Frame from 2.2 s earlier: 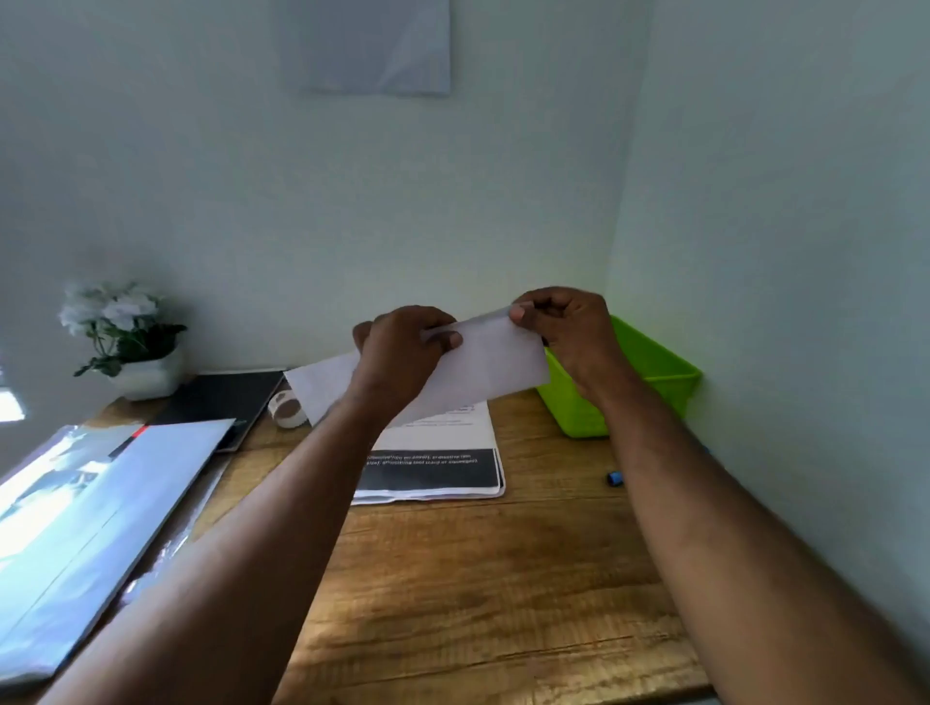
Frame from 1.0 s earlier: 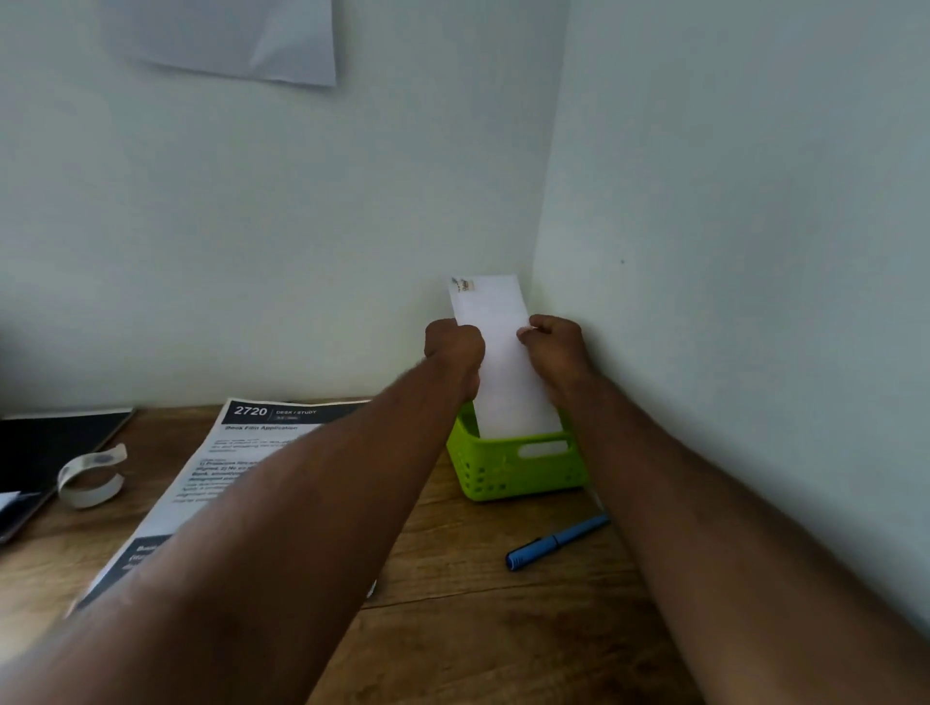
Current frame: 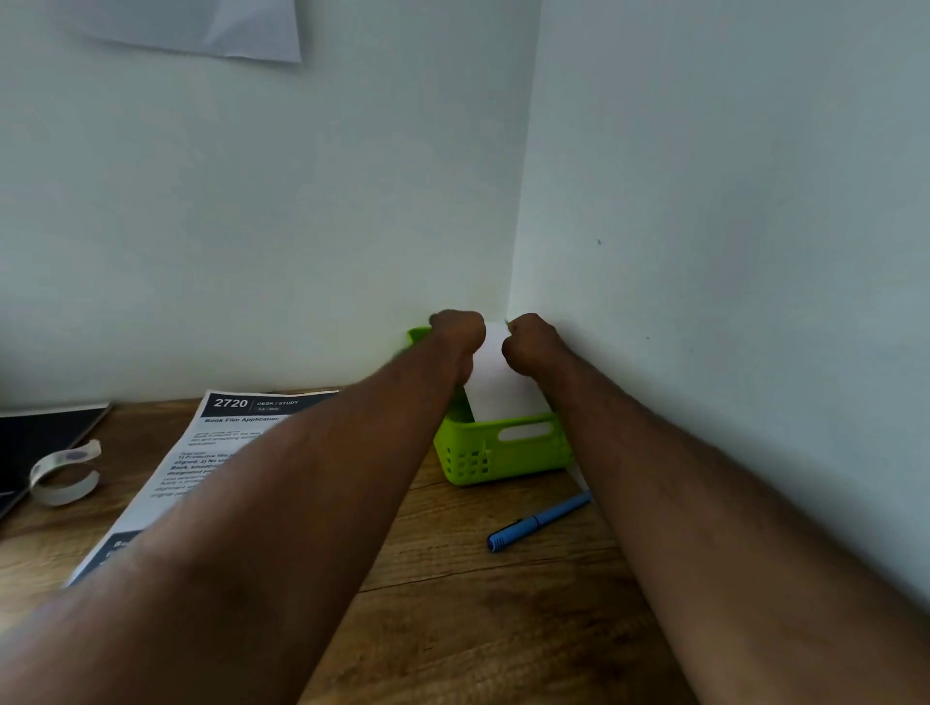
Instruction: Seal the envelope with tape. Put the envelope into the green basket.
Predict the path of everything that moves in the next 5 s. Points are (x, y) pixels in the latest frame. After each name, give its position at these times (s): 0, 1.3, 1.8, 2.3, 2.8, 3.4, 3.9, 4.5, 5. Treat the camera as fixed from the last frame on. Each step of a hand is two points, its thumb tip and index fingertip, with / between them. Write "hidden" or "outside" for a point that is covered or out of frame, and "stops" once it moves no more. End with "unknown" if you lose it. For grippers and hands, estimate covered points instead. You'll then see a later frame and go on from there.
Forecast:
white envelope: (498, 376) (475, 380) stops
printed sheet headed 2720: (196, 458) (280, 548) (289, 562) (303, 582) (301, 598) (298, 585) (291, 589) (294, 543) (284, 521)
left hand: (478, 320)/(478, 319) (210, 469)/(183, 436) (156, 484)/(193, 466) (194, 512)/(233, 475) (266, 522)/(273, 472) (246, 529)/(184, 479) (257, 506)/(244, 433) (231, 467)/(240, 454) (250, 505)/(251, 502)
right hand: (517, 348)/(508, 351) (269, 523)/(293, 516) (301, 489)/(268, 408) (301, 518)/(274, 496) (274, 511)/(276, 480) (328, 489)/(333, 459) (290, 519)/(304, 448) (286, 466)/(280, 446) (289, 504)/(287, 496)

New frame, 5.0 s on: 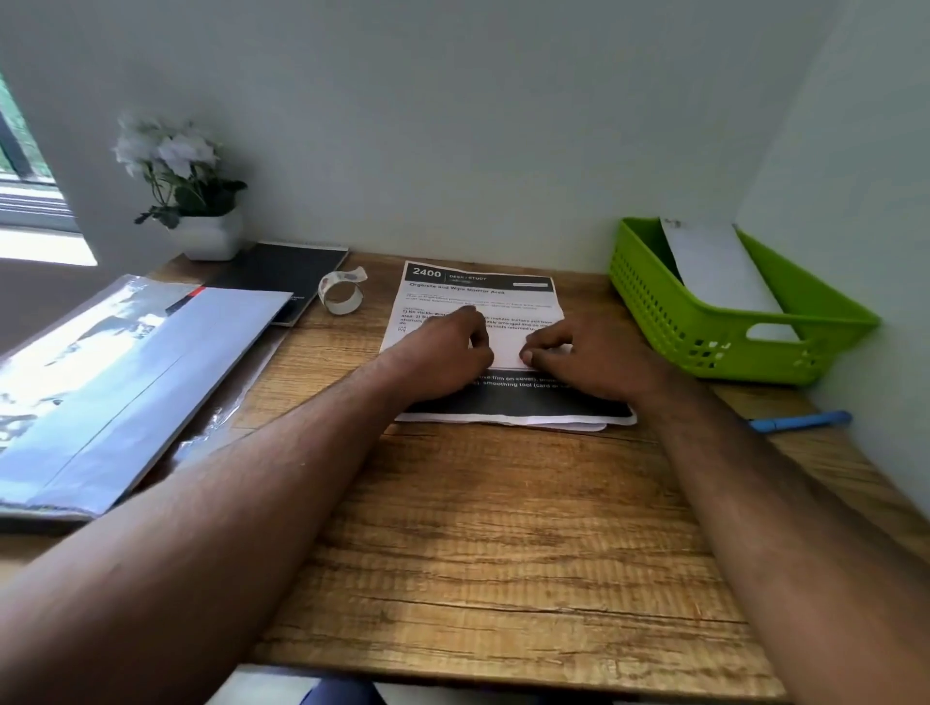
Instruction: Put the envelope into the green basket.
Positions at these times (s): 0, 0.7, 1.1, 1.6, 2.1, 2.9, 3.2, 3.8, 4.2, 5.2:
printed sheet headed 2720: (507, 369) (501, 370) (503, 368) (508, 371) (501, 343) (497, 351) (496, 347) (494, 347) (471, 338) (452, 348)
white envelope: (145, 387) (145, 387) (145, 387) (145, 387) (145, 387) (145, 387) (145, 387) (145, 387) (145, 387) (118, 391)
left hand: (488, 346)/(485, 345) (469, 343)/(448, 311) (442, 338)/(449, 305) (489, 349)/(474, 294) (458, 329)/(474, 320) (493, 341)/(482, 311) (468, 337)/(451, 307) (438, 325)/(422, 325) (346, 289)/(351, 249) (311, 335)/(247, 312)
right hand: (526, 351)/(517, 347) (528, 346)/(536, 323) (552, 346)/(556, 311) (527, 349)/(535, 310) (531, 339)/(531, 328) (499, 346)/(498, 319) (535, 340)/(533, 316) (544, 347)/(563, 316) (485, 357)/(485, 317) (467, 360)/(450, 327)

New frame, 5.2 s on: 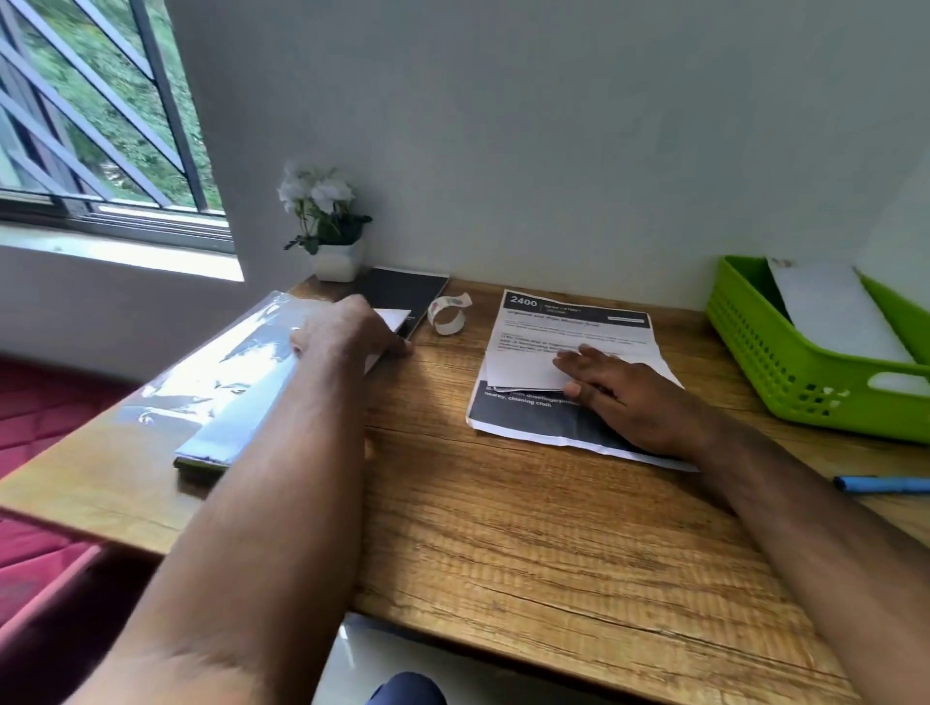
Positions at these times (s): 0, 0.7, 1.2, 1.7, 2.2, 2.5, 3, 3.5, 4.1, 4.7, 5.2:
printed sheet headed 2720: (559, 372) (549, 359) (549, 359) (549, 359) (549, 359) (549, 359) (549, 359) (549, 359) (575, 369) (588, 363) (604, 323)
white envelope: (276, 385) (458, 297) (487, 296) (490, 305) (553, 251) (509, 285) (498, 282) (518, 278) (456, 278) (441, 289) (368, 272)
printed sheet headed 2400: (571, 345) (571, 345) (571, 345) (571, 345) (571, 345) (571, 345) (571, 345) (571, 345) (571, 345) (585, 376) (586, 375)
left hand: (420, 351)/(367, 328) (400, 207)/(438, 239) (451, 219)/(426, 258) (460, 223)/(428, 261) (458, 213)/(490, 238) (454, 212)/(485, 228) (428, 213)/(447, 244) (505, 241)/(476, 235) (443, 263)/(473, 254) (414, 253)/(453, 261) (331, 233)/(378, 244)
right hand: (565, 384)/(548, 353) (536, 376)/(545, 300) (570, 338)/(563, 294) (582, 357)/(574, 300) (633, 318)/(621, 288) (582, 351)/(577, 320) (582, 322)/(617, 296) (592, 324)/(624, 273) (573, 396)/(573, 337) (572, 381)/(598, 373) (603, 354)/(638, 326)

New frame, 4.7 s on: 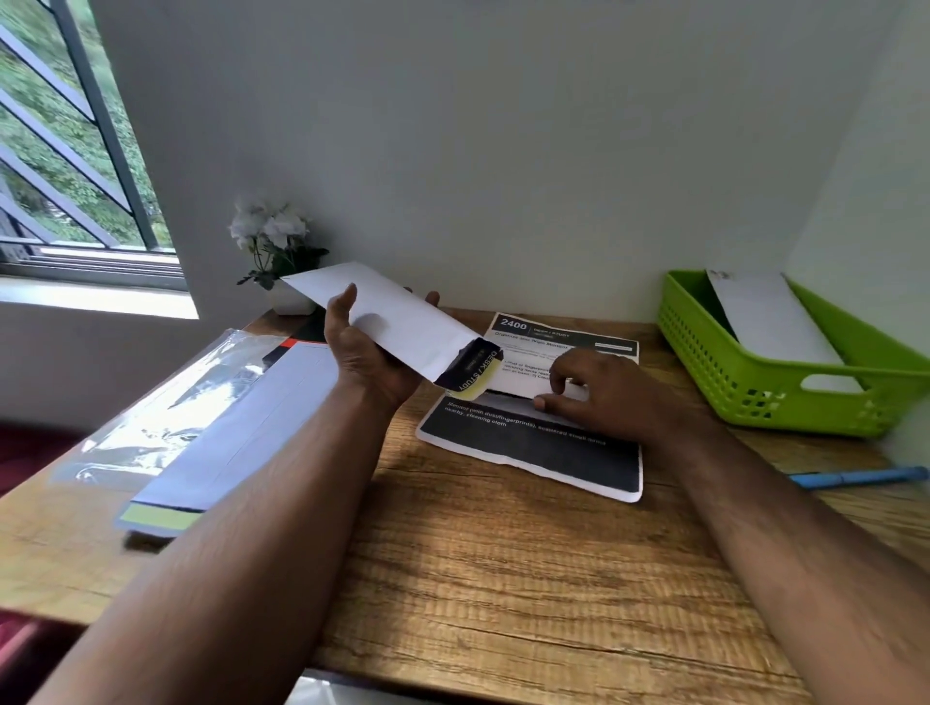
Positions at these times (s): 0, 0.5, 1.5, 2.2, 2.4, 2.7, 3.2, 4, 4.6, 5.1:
printed sheet headed 2720: (541, 385) (551, 347) (513, 368) (491, 373) hidden hidden hidden hidden hidden hidden
white envelope: (397, 320) (323, 306) (394, 315) (402, 320) (479, 326) (547, 362) (548, 359) (551, 371) (541, 372) (527, 373)
printed sheet headed 2400: (542, 397) (529, 401) stops
left hand: (369, 286)/(408, 291) (283, 270)/(333, 277) (382, 285)/(415, 297) (386, 289)/(424, 299) (456, 288)/(494, 303) (523, 356)/(499, 323) (558, 411)/(549, 383) (541, 429)/(556, 404) (512, 396)/(538, 378) (494, 384)/(547, 341)
right hand: (533, 401)/(557, 391) (559, 373)/(590, 344) (480, 382)/(506, 322) (528, 386)/(543, 362) (537, 380)/(537, 325) (544, 427)/(531, 396) (551, 438)/(543, 388) (562, 421)/(556, 398) (592, 372)/(571, 356) (588, 384)/(600, 329)

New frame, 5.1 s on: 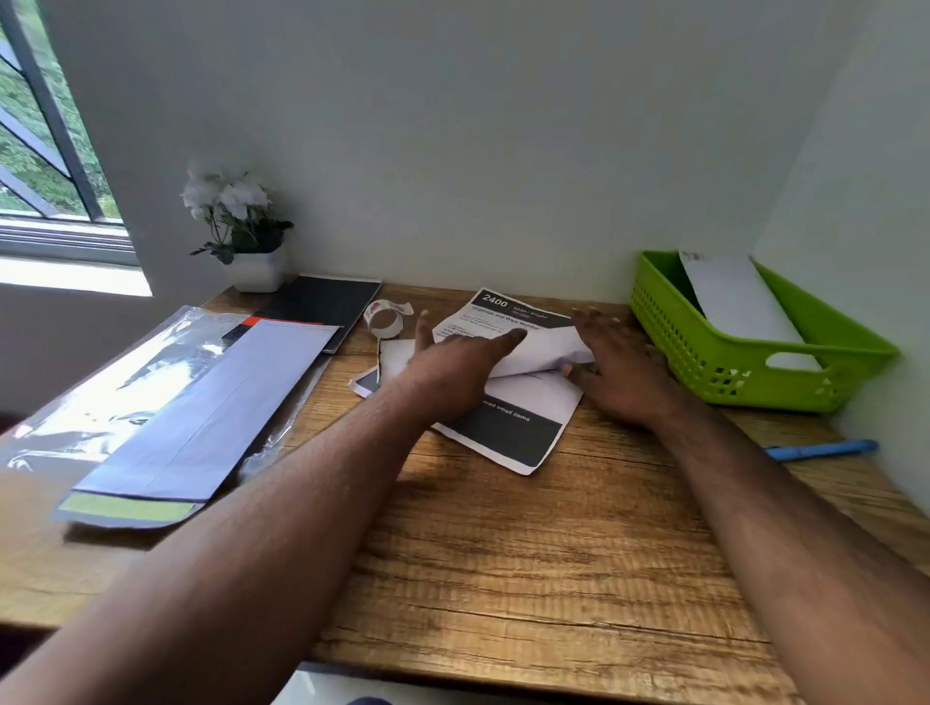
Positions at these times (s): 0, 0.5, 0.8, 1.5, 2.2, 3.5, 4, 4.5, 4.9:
white envelope: (501, 352) (472, 359) (475, 360) (452, 370) (482, 376) (500, 336) (479, 375) (479, 380) (476, 385)
left hand: (468, 363)/(521, 320) (528, 379)/(529, 340) (530, 385)/(539, 357) (540, 384)/(529, 344) (480, 374)/(448, 317) (414, 318)/(411, 262) (402, 361)/(392, 325) (393, 335)/(383, 329) (391, 320)/(372, 256)
right hand: (562, 363)/(574, 308) (531, 391)/(552, 336) (525, 370)/(540, 330) (531, 392)/(541, 356) (509, 385)/(510, 353) (581, 294)/(579, 285) (529, 383)/(523, 349) (513, 402)/(514, 356) (515, 412)/(513, 358)

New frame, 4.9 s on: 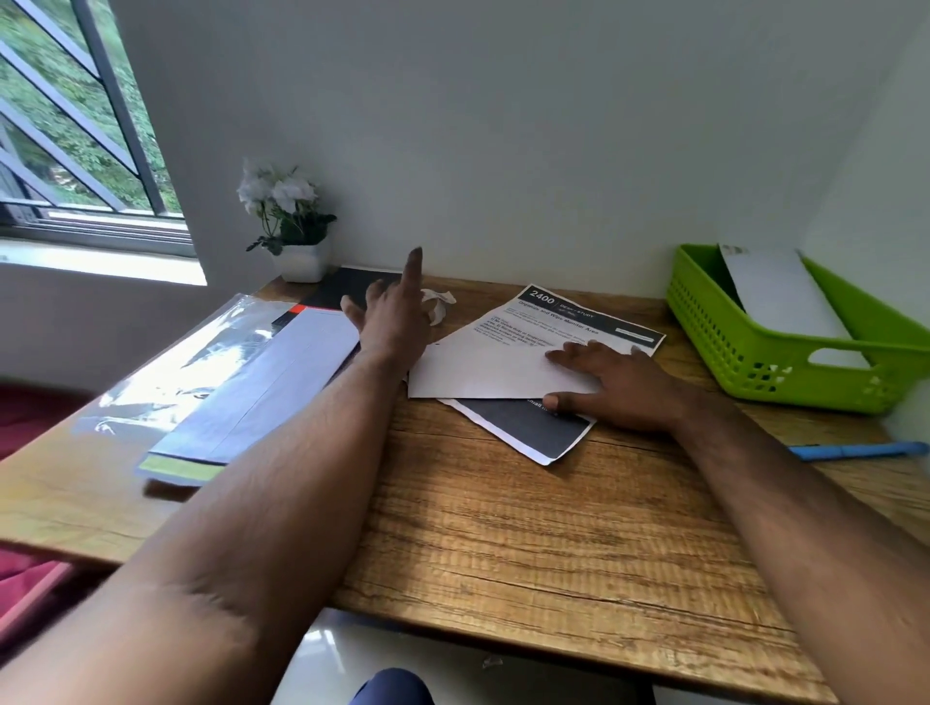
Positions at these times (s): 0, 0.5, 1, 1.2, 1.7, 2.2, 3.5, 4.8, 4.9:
white envelope: (509, 372) (533, 374) stops
roll of white sticker tape: (433, 307) (533, 301) (560, 327) (552, 326) (446, 322) (436, 323) stops
small piece of sticker tape: hidden hidden hidden (577, 326) (585, 327) (627, 334) (620, 366) stops
left hand: (427, 310)/(411, 247) (537, 335)/(551, 237) (566, 348)/(572, 246) (557, 348)/(567, 270) (436, 327)/(462, 303) (596, 384)/(591, 379) (604, 398)/(617, 364) stops
right hand: (546, 400)/(546, 349) (580, 312)/(587, 277) (577, 326)/(578, 311) (580, 323)/(582, 313) (596, 316)/(593, 310) (633, 322)/(626, 317) (616, 355)/(611, 355) (612, 364)/(614, 357) (606, 360)/(617, 358)

